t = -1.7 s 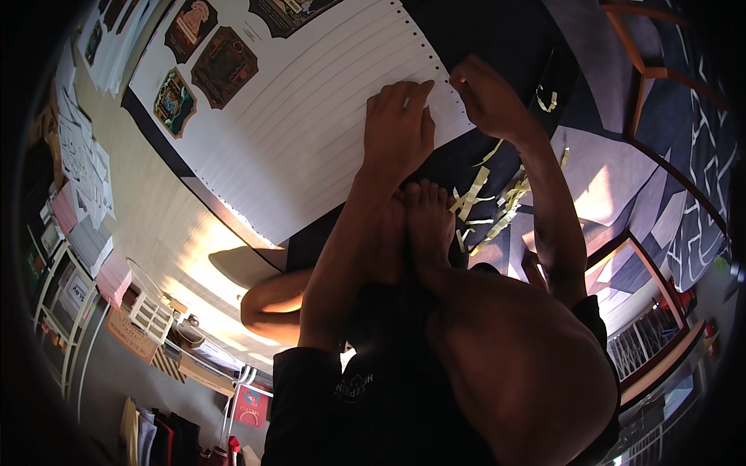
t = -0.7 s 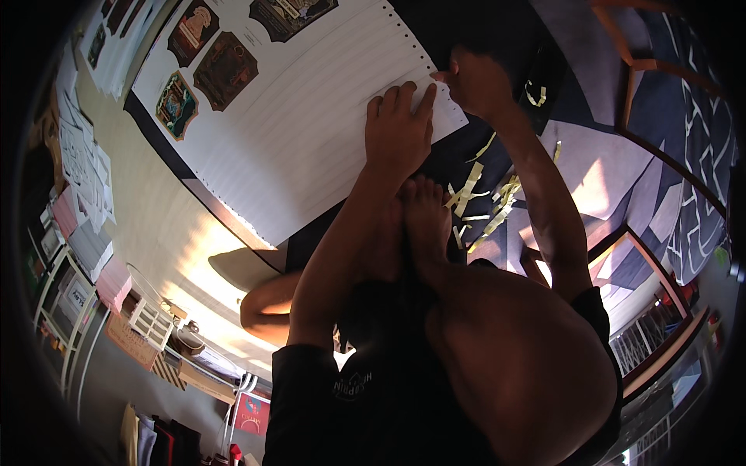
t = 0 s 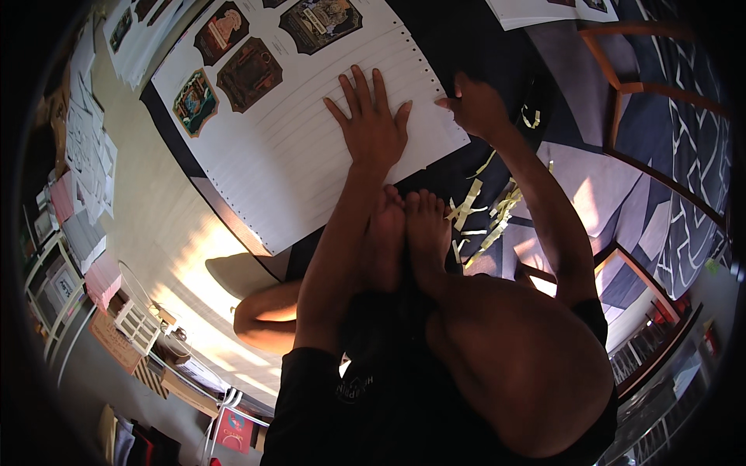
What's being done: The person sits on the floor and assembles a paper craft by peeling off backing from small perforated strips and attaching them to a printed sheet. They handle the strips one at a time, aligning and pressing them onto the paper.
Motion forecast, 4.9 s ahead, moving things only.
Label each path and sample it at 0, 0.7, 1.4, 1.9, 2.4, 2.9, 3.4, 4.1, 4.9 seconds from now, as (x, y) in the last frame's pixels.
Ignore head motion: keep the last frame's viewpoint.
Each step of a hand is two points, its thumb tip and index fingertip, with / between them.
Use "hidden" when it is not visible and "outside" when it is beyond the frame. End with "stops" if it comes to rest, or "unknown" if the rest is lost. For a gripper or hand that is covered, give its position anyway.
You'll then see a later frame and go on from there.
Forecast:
bunch of yellow backing strips: (500, 210) (500, 210) (500, 210) (500, 210) (500, 210) (500, 210) (500, 210) (500, 210) (518, 202)
right hand: (440, 103)/(459, 92) (386, 69)/(384, 32) (385, 4)/outside (450, 64)/(435, 28) (602, 180)/(588, 154) (510, 214)/(516, 219) (511, 229)/(516, 226) (451, 216)/(468, 202) (490, 200)/(497, 194)

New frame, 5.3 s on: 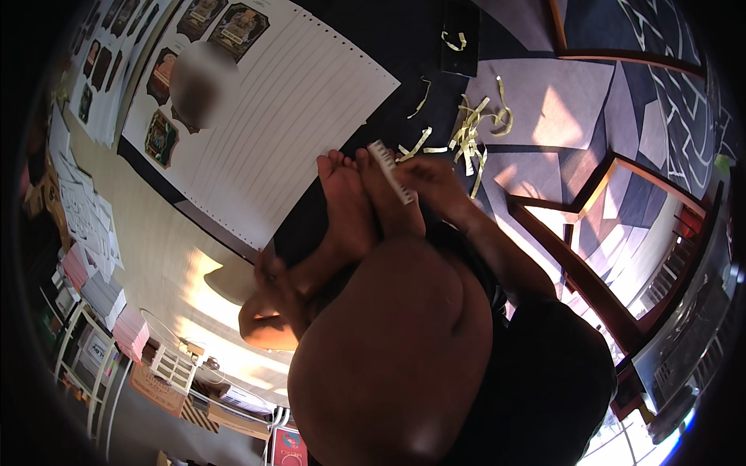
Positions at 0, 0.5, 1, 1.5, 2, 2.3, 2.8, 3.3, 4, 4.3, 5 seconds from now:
small white perforated strip: (389, 171) (349, 189) (309, 204) (302, 212) (303, 213) (301, 214) (296, 222) (291, 224) (282, 229) (288, 224) (297, 201)
bunch of yellow backing strips: (469, 130) (469, 130) (446, 158) (453, 153) (453, 153) (453, 153) (442, 148) (446, 132) stops
left hand: (327, 162)/(342, 168) (333, 183)/(334, 182) (296, 201)/(298, 205) (288, 209)/(291, 213) (287, 210)/(290, 214) (287, 209)/(291, 215) (282, 219)/(283, 223) (277, 224)/(279, 227) (271, 227)/(278, 222) (281, 222)/(287, 222) (283, 202)/(283, 199)
right hand: (398, 177)/(393, 174) (370, 187)/(374, 171) (460, 163)/(457, 149) (498, 146)/(507, 137) (494, 174)/(523, 167) (459, 152)/(489, 128) (428, 154)/(427, 140) (378, 102)/(368, 104) (345, 105)/(331, 98) (347, 104)/(335, 100) (383, 123)/(382, 117)

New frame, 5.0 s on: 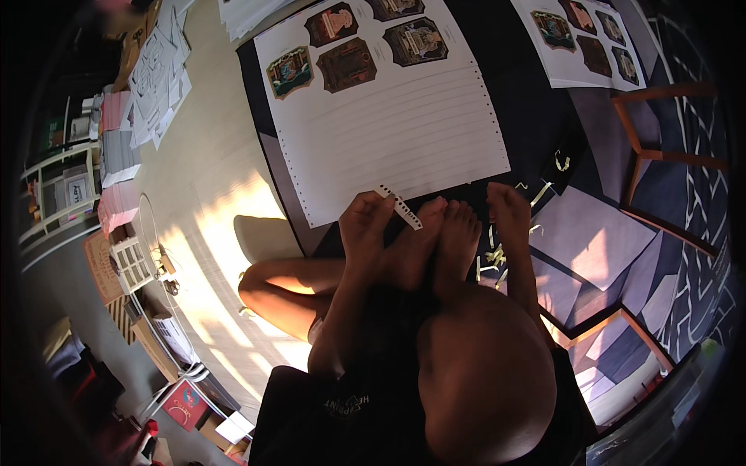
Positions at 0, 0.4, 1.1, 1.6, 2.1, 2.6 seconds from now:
small white perforated strip: (400, 206) (417, 209) (458, 198) (458, 197) (459, 202) (464, 190)
left hand: (388, 200)/(388, 197) (410, 204)/(411, 200) (451, 180)/(454, 177) (449, 184)/(455, 180) (454, 190)/(459, 185) (460, 196)/(459, 182)
right hand: (487, 190)/(487, 186) (428, 211)/(426, 205) (460, 203)/(456, 205) (474, 187)/(471, 180) stops

